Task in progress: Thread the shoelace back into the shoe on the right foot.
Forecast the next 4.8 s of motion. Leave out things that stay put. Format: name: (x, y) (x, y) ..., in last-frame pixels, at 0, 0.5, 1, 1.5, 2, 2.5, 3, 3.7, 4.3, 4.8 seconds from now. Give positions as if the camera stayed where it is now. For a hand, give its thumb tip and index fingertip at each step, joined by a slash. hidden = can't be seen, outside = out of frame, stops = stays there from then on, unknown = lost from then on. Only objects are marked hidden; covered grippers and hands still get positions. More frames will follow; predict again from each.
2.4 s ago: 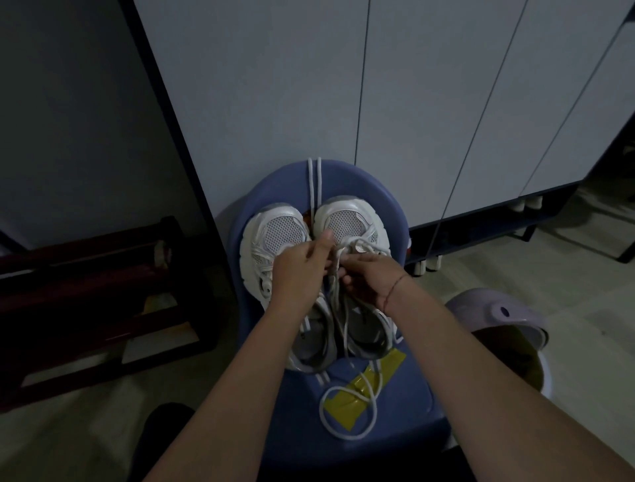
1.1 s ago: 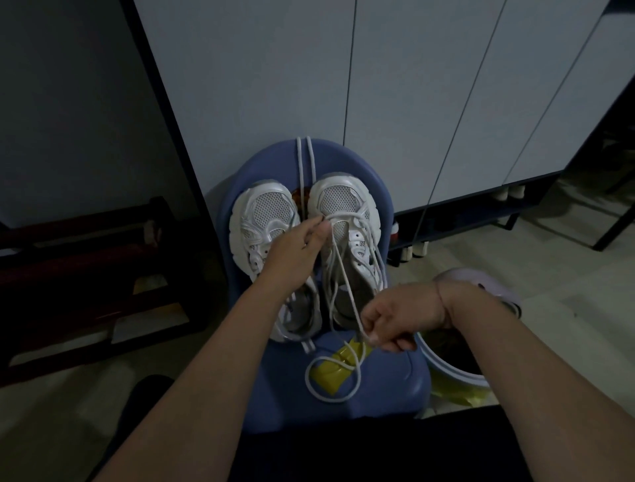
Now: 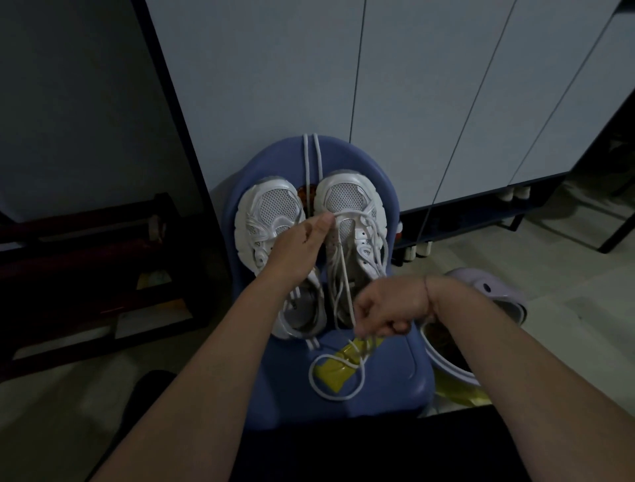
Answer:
white shoelace: (351, 308) (338, 302) (337, 298) (336, 301) (335, 300) (354, 325) (360, 302) (432, 273) (365, 294) (379, 296)
left hand: (329, 211)/(334, 218) (328, 209)/(334, 220) (331, 203)/(337, 217) (332, 201)/(338, 216) (329, 203)/(339, 217) (331, 201)/(336, 214) (331, 200)/(335, 214) (336, 212)/(344, 238) (350, 242)/(367, 250) (334, 252)/(342, 255)
right hand: (355, 331)/(365, 330) (349, 237)/(343, 235) (337, 287)/(345, 291) (351, 235)/(343, 237) (338, 253)/(347, 261) (338, 289)/(338, 297) (345, 261)/(341, 275) (431, 209)/(410, 213) (360, 304)/(332, 321) (378, 294)/(367, 318)

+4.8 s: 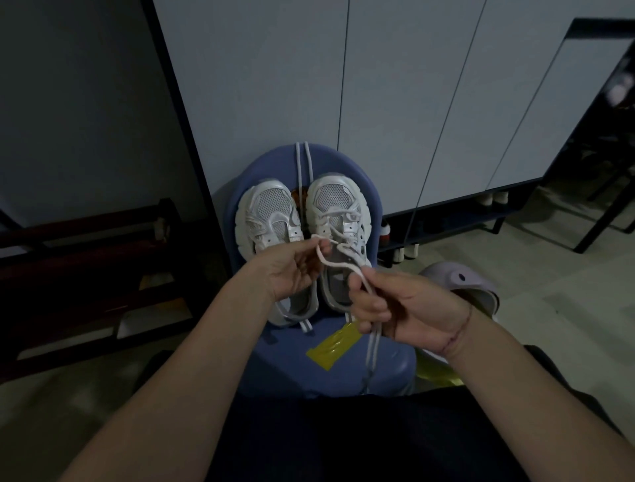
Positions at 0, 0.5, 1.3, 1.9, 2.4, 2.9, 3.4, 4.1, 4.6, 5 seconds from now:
white shoelace: (359, 273) (395, 329) (345, 284) (340, 259) (341, 282) (351, 268) (334, 225) (363, 234) (338, 228) (345, 243)
left hand: (322, 241)/(329, 243) (340, 218)/(382, 251) (359, 266)/(369, 279) (332, 190)/(333, 200) (333, 178)/(333, 200) (342, 246)/(354, 265) (257, 199)/(262, 207) (349, 236)/(354, 253) (343, 242)/(351, 261) (330, 230)/(339, 252)
right hand: (356, 267)/(347, 284) (373, 243)/(365, 258) (354, 240)/(345, 265) (342, 265)/(336, 271) (344, 298)/(340, 305) (350, 269)/(338, 279) (393, 236)/(391, 256) (424, 189)/(420, 184) (345, 239)/(338, 246) (368, 240)/(369, 271)

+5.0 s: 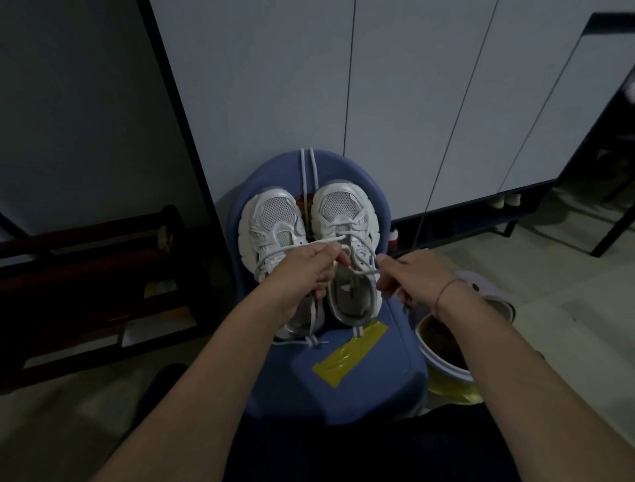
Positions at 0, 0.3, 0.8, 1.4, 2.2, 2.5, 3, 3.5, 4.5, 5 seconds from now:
white shoelace: (352, 256) (341, 240) (358, 250) (355, 233) (356, 231) (357, 232) (356, 232) (358, 233) (351, 243) (350, 253)
left hand: (337, 243)/(347, 266) (351, 248)/(356, 273) (342, 246)/(352, 268) (351, 225)/(361, 234) (345, 226)/(357, 237) (347, 226)/(363, 237) (343, 229)/(359, 236) (345, 229)/(365, 239) (360, 266)/(364, 274) (343, 254)/(347, 261)
right hand: (376, 252)/(378, 285) (353, 243)/(350, 259) (395, 229)/(393, 222) (360, 233)/(364, 236) (366, 225)/(369, 229) (368, 223)/(371, 229) (367, 231)/(368, 231) (351, 244)/(368, 235) (362, 243)/(369, 246) (362, 243)/(367, 245)

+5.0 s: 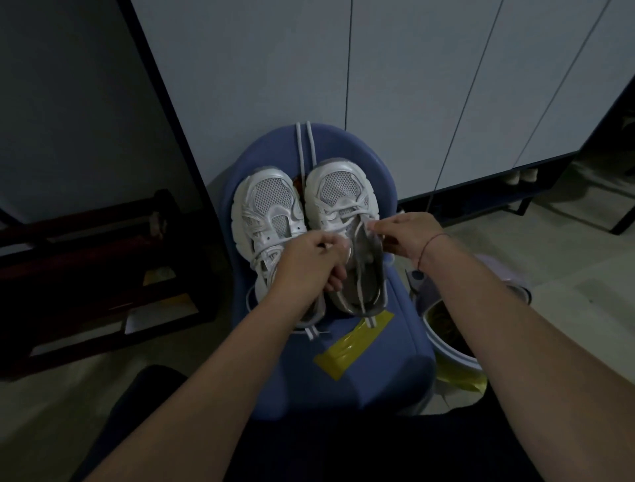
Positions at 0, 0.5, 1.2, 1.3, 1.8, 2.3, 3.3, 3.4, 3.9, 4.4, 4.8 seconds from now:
white shoelace: (351, 238) (356, 231) (363, 263) (367, 273) (364, 278) (363, 268) (353, 282) (349, 285) (350, 272) (342, 242) (329, 235)
left hand: (343, 240)/(348, 247) (356, 226)/(368, 237) (376, 301)/(367, 317) (363, 253)/(361, 268) (358, 225)/(369, 235) (366, 296)/(361, 302) (359, 234)/(364, 246) (362, 246)/(363, 256) (348, 290)/(340, 298) (342, 252)/(337, 267) (312, 228)/(321, 239)

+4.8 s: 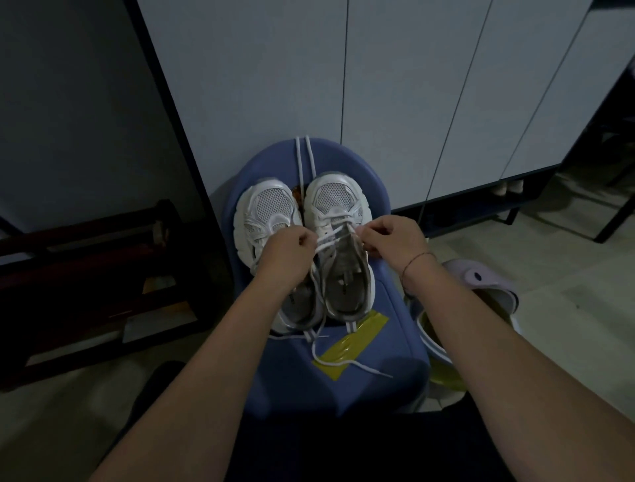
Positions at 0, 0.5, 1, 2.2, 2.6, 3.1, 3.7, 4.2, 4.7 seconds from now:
white shoelace: (327, 241) (324, 216) (315, 225) (318, 213) (315, 207) (317, 208) (320, 208) (322, 220) (322, 238)
left hand: (312, 234)/(319, 245) (290, 223)/(300, 242) (300, 227)/(309, 245) (298, 219)/(310, 214) (309, 219)/(311, 215) (314, 225)/(310, 219) (316, 226)/(312, 221) stops
right hand: (357, 226)/(358, 233) (364, 199)/(364, 210) (331, 208)/(332, 224) (350, 205)/(356, 221) (329, 239)/(327, 238) (321, 251)/(314, 238) (319, 251)/(312, 236) (327, 240)/(314, 235) (323, 232)/(321, 237)

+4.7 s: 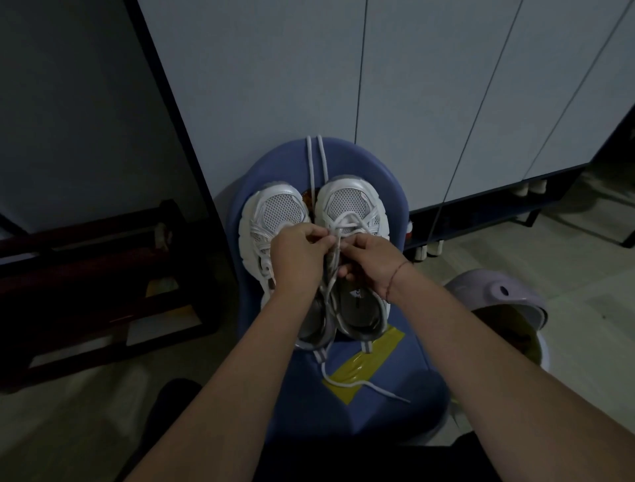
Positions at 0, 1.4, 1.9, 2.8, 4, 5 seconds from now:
white shoelace: (335, 248) (359, 278) (337, 282) (341, 298) (355, 309) (354, 300)
left hand: (331, 235)/(327, 229) (334, 243)/(336, 248) (336, 242)/(334, 248) (334, 239)/(332, 246) (334, 242)/(325, 258) (334, 238)/(332, 247)
right hand: (336, 242)/(333, 247) (378, 305)/(381, 318) (347, 259)/(353, 275) (345, 264)/(346, 274) (365, 334)/(376, 341) (355, 317)/(366, 326)

